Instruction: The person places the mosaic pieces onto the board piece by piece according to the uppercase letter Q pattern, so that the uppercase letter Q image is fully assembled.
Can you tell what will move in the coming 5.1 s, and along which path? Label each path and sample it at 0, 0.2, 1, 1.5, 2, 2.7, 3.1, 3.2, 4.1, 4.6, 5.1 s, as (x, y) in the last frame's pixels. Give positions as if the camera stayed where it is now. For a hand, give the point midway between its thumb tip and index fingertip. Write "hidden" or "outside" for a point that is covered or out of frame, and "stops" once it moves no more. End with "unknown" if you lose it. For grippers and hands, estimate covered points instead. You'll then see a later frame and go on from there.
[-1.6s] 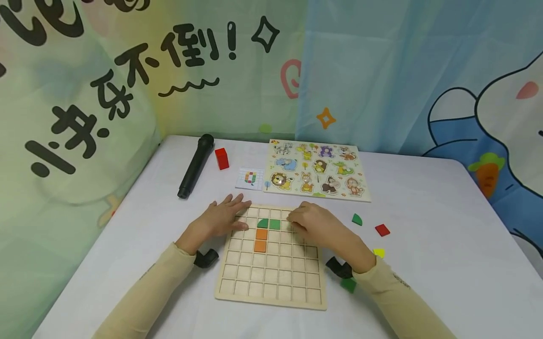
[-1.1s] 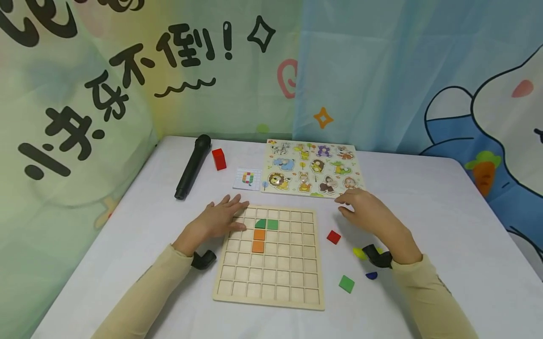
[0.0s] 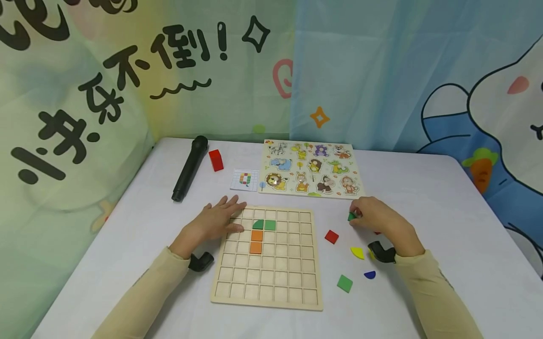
green quarter-circle tile: (351, 217) (351, 217) (351, 215) (346, 211) (335, 213) (306, 218) (288, 224) (285, 224) (281, 225) stops
right hand: (354, 218) (354, 218) (354, 215) (350, 212) (338, 214) (308, 218) (290, 224) stops

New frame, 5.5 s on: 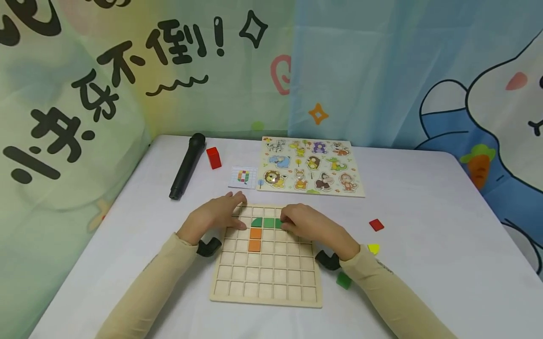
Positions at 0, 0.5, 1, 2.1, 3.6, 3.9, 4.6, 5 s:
red square tile: (330, 235) (330, 235) (329, 233) (317, 226) (279, 234) stops
right hand: (289, 224) (313, 214) (335, 232) (325, 227) (287, 235) stops

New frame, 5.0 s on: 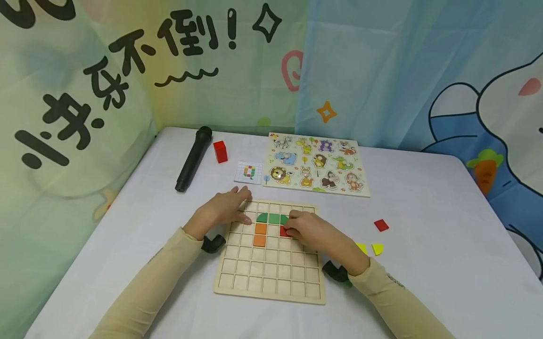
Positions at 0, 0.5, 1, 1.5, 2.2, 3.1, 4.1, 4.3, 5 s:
red square tile: (381, 225) (381, 225) (381, 225) (381, 225) (380, 223) (348, 215) (287, 244) stops
right hand: (293, 232) (296, 226) (338, 203) (389, 203) (386, 225) (351, 219) (294, 243) (291, 245) (292, 247)

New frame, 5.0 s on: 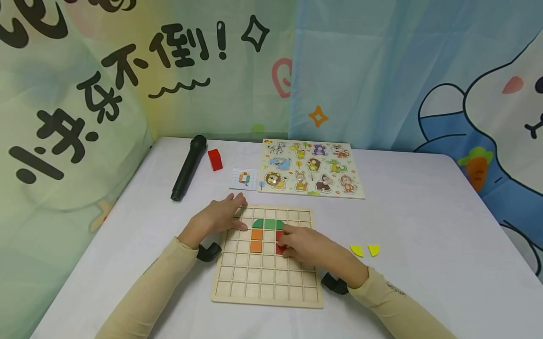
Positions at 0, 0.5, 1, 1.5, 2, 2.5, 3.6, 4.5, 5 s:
yellow quarter-circle tile: (356, 250) (356, 250) (356, 250) (356, 250) hidden hidden (353, 246) (300, 243) (271, 248)
right hand: (288, 251) (288, 249) (288, 245) (291, 242) (294, 236) (326, 227) (354, 247) (307, 243) (277, 249)

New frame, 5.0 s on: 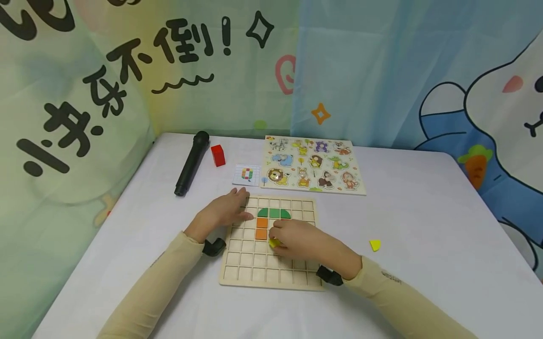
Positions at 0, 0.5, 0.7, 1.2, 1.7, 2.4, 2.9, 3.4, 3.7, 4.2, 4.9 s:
yellow quarter-circle tile: (274, 243) (261, 246) stops
yellow quarter-circle tile: (375, 245) (375, 245) (375, 245) (375, 245) (375, 245) (375, 245) (375, 245) (375, 245) (376, 242) (370, 238) (331, 236)
right hand: (280, 244) (268, 248) (269, 250) (269, 247) (273, 246) (278, 245) (308, 235) (369, 240) (374, 245) (367, 242) (332, 238)

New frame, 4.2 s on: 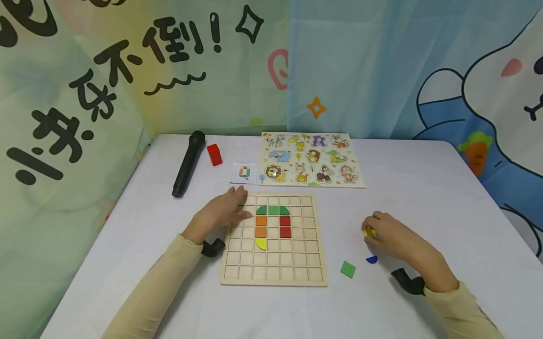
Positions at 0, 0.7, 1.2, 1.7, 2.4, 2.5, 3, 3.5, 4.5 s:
yellow quarter-circle tile: (369, 233) (329, 232) (299, 241) (286, 245) stops
right hand: (367, 236) (331, 233) (305, 241) (293, 245) (292, 245) (293, 245) (294, 248) (294, 247) (337, 253)

